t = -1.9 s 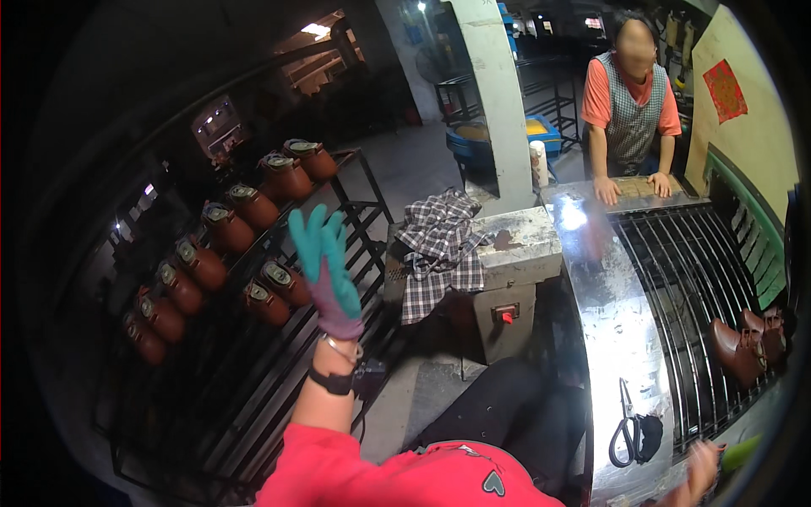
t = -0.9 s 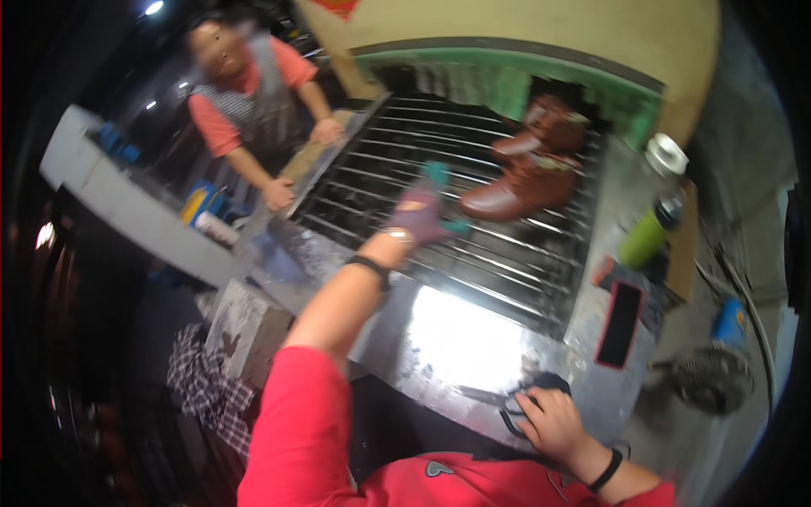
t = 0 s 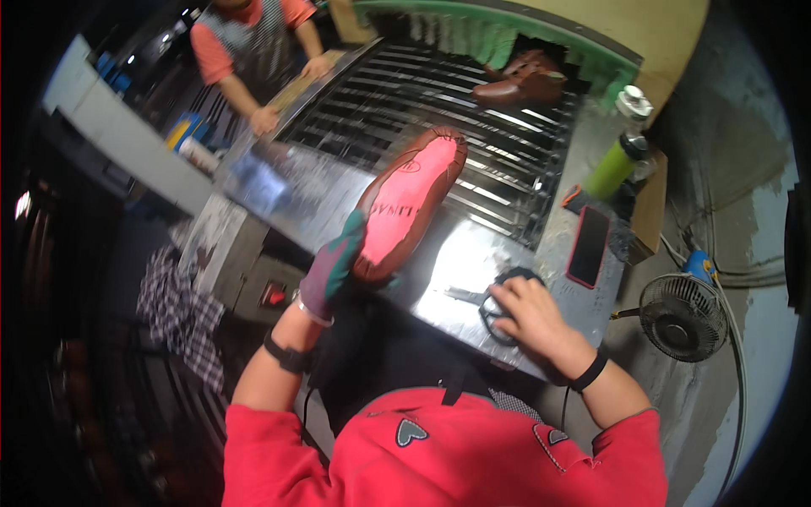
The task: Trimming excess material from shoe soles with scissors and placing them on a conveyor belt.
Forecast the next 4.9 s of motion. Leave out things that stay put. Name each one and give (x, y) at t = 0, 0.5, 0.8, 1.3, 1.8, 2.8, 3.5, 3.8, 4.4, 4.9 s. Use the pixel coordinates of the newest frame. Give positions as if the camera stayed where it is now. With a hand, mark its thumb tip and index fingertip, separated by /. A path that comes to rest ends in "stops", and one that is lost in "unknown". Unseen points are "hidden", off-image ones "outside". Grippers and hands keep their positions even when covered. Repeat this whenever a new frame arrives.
black-handled scissors: (488, 305) (406, 347) (385, 379) (369, 382) (383, 379) (368, 399) (363, 399) (362, 399) (362, 398) (370, 392)
brown leather shoe: (405, 205) (349, 366) (350, 369) (350, 374) (354, 371) (350, 375) (354, 369) (351, 374) (352, 372) (346, 370)
left hand: (350, 223)/(376, 220) (335, 399)/(362, 390) (353, 402)/(372, 392) (351, 415)/(370, 400) (363, 414)/(373, 397) (369, 412)/(381, 396) stops
right hand: (499, 323)/(495, 290) (455, 362)/(414, 337) (426, 382)/(396, 366) (421, 377)/(383, 368) (416, 383)/(393, 368) (418, 391)/(383, 385) (416, 391)/(380, 385) (415, 390)/(379, 383) (417, 389)/(381, 382) (422, 387)/(385, 380)

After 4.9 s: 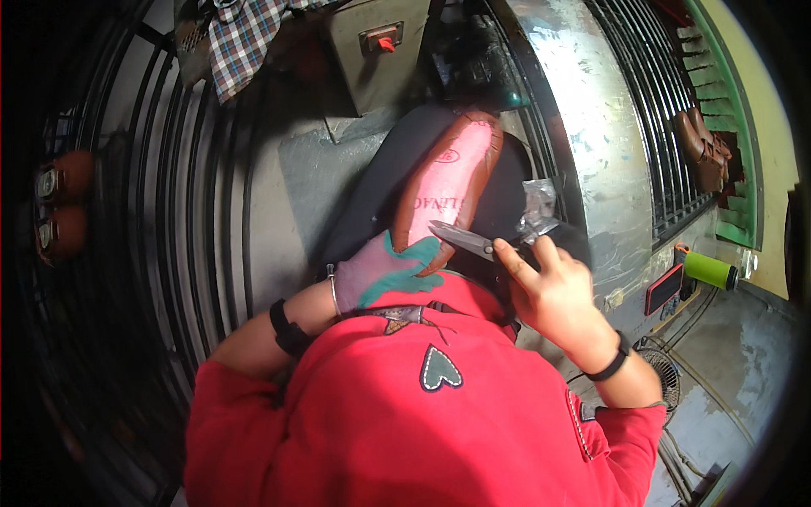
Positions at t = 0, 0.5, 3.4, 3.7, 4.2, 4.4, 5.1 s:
black-handled scissors: (488, 248) (488, 235) (601, 291) (581, 304) (584, 307) (593, 300) (523, 252)
brown leather shoe: (447, 190) (444, 188) hidden hidden hidden hidden (87, 357)
brown leather shoe: (701, 150) (701, 150) (701, 150) (701, 150) (699, 158) (694, 164) (460, 214)
left hand: (436, 271)/(443, 240) (424, 228)/(445, 235) (497, 52)/outside (662, 148)/(684, 110) (669, 173)/(655, 138) (681, 153)/(659, 171) (412, 183)/(465, 213)
right hand: (521, 280)/(498, 243) (505, 265)/(498, 229) (587, 310)/(614, 291) (566, 322)/(592, 305) (572, 326)/(600, 309) (581, 319)/(608, 303) (534, 290)/(539, 250)

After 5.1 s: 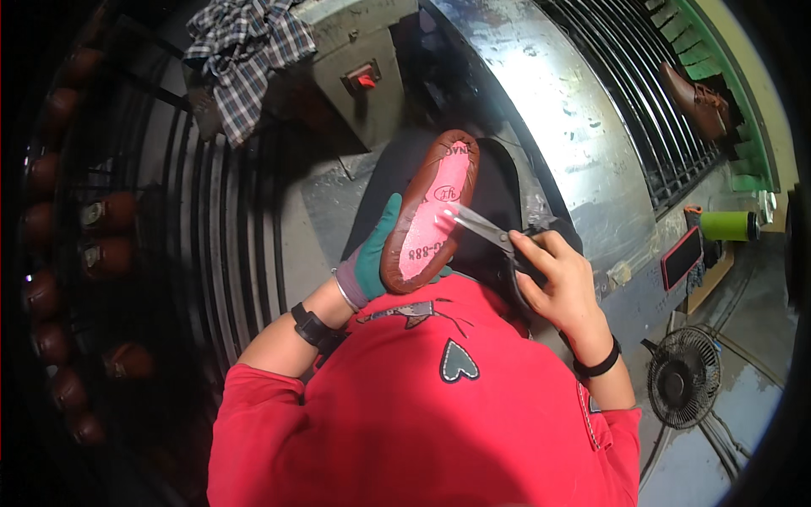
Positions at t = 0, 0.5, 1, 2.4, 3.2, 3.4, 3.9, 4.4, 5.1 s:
black-handled scissors: (503, 240) (500, 247) (495, 235) (510, 224) (467, 214) (451, 209) (397, 213) (438, 221) (620, 262)
brown leather shoe: (430, 212) (429, 222) (430, 220) (413, 221) (413, 214) (379, 228) (164, 320) (128, 302) (116, 314)
left hand: (394, 196)/(448, 214) (402, 211)/(449, 225) (405, 217)/(449, 235) (398, 215)/(440, 219) (365, 208)/(377, 182) (388, 220)/(397, 204) (183, 318)/(175, 309) (101, 300)/(108, 314) (496, 72)/(487, 32)
right hand: (523, 276)/(517, 234) (532, 271)/(511, 240) (541, 249)/(508, 228) (497, 248)/(500, 215) (460, 214)/(448, 219) (433, 225)/(438, 210) (389, 231)/(390, 218) (434, 245)/(434, 215) (614, 289)/(638, 263)

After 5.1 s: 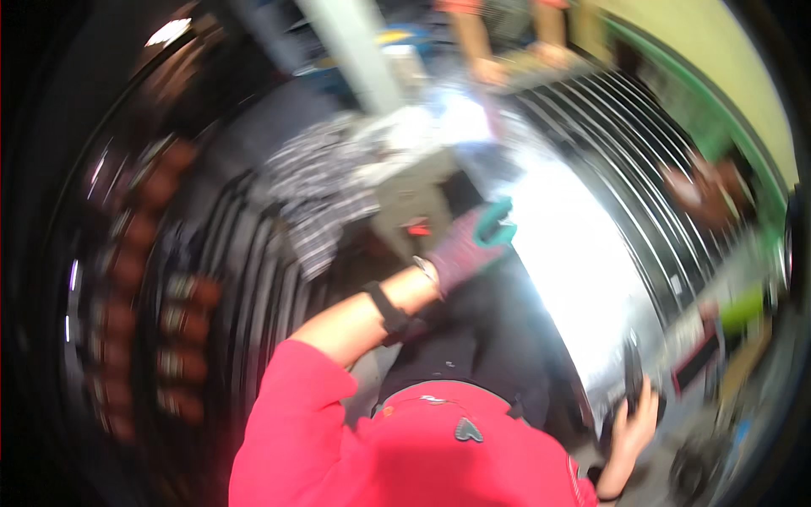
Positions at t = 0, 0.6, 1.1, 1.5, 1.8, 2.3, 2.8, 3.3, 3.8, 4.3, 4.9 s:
black-handled scissors: (632, 380) (605, 412) (622, 402) (622, 383) (502, 374) (497, 382) (490, 377) (483, 388) (501, 372) (543, 375) (489, 358)
brown leather shoe: (703, 193) (703, 193) (684, 213) (526, 285) (458, 347) (452, 362) (449, 360) (446, 361) (447, 358) (471, 345) (445, 376)
left hand: (506, 240)/(501, 201) (665, 214)/(680, 160) (669, 208)/(663, 214) (488, 322)/(499, 319) (438, 374)/(457, 370) (439, 391)/(456, 389) (436, 389)/(456, 388) (437, 396)/(459, 388) (436, 402)/(454, 386) (397, 349)/(418, 330) (433, 377)/(431, 344)
right hand: (626, 406)/(649, 379) (589, 435)/(614, 411) (609, 419)/(634, 395) (606, 409)/(627, 378) (522, 398)/(513, 368) (529, 396)/(502, 377) (510, 401)/(494, 372) (519, 404)/(486, 382) (493, 386)/(497, 356) (544, 347)/(507, 345) (476, 376)/(485, 354)

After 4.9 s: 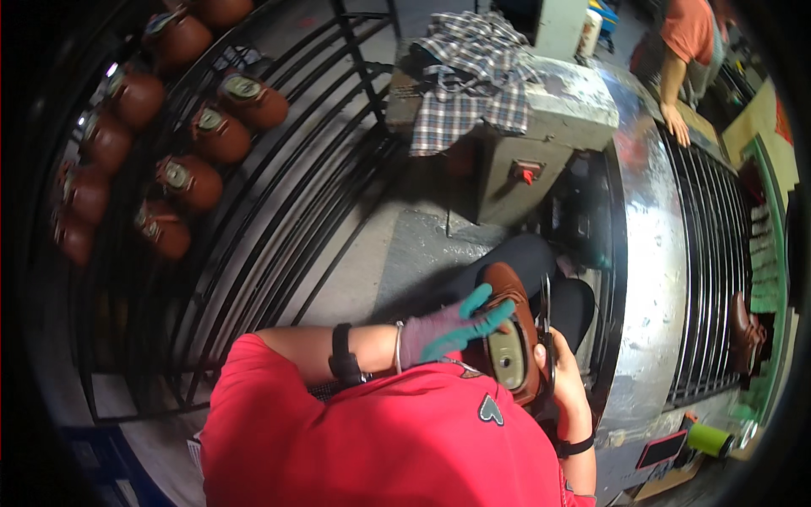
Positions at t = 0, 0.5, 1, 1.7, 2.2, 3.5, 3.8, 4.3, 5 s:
black-handled scissors: (547, 336) (469, 300) (467, 324) (463, 310) (593, 106) (570, 462) (592, 461) (606, 444) (714, 352)
brown leather shoe: (509, 333) (351, 291) (144, 297) (143, 276) hidden hidden hidden hidden hidden
brown leather shoe: (746, 335) (746, 335) (746, 335) (746, 335) (746, 335) (746, 335) (738, 342) (720, 301) (538, 319)
left hand: (496, 327)/(505, 291) (328, 272)/(335, 258) (136, 267)/(131, 270) (132, 211)/(144, 203) (163, 173)/(166, 167) (717, 326)/(747, 310) (713, 339)/(731, 311) (695, 283)/(685, 297) (511, 290)/(530, 322)
right hand: (532, 348)/(540, 329) (460, 336)/(474, 297) (455, 342)/(470, 304) (448, 338)/(465, 308) (585, 104)/(578, 88) (553, 461)/(576, 451) (577, 463)/(602, 452) (589, 456)/(617, 450) (712, 374)/(721, 358)

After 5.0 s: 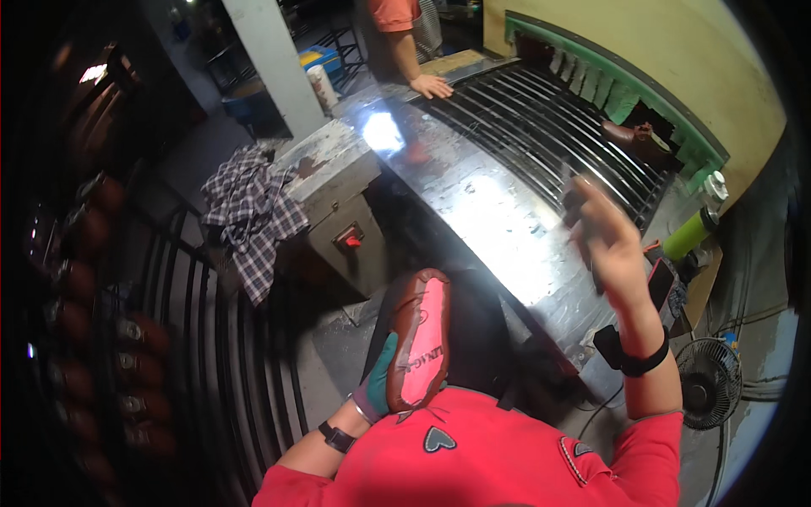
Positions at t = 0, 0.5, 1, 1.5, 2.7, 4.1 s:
black-handled scissors: (577, 213) (484, 338) (481, 353) (465, 360) (498, 336) (443, 322)
brown leather shoe: (418, 340) (414, 336) (417, 344) (416, 348) (403, 353) (392, 353)
left hand: (392, 335)/(433, 340) (396, 325)/(439, 334) (408, 335)/(446, 347) (428, 363)/(443, 338) (403, 332)/(442, 331) (385, 338)/(414, 337)
right hand: (597, 227)/(591, 208) (519, 354)/(495, 328) (515, 364)/(485, 345) (482, 379)/(465, 353) (489, 357)/(490, 327) (432, 347)/(438, 323)

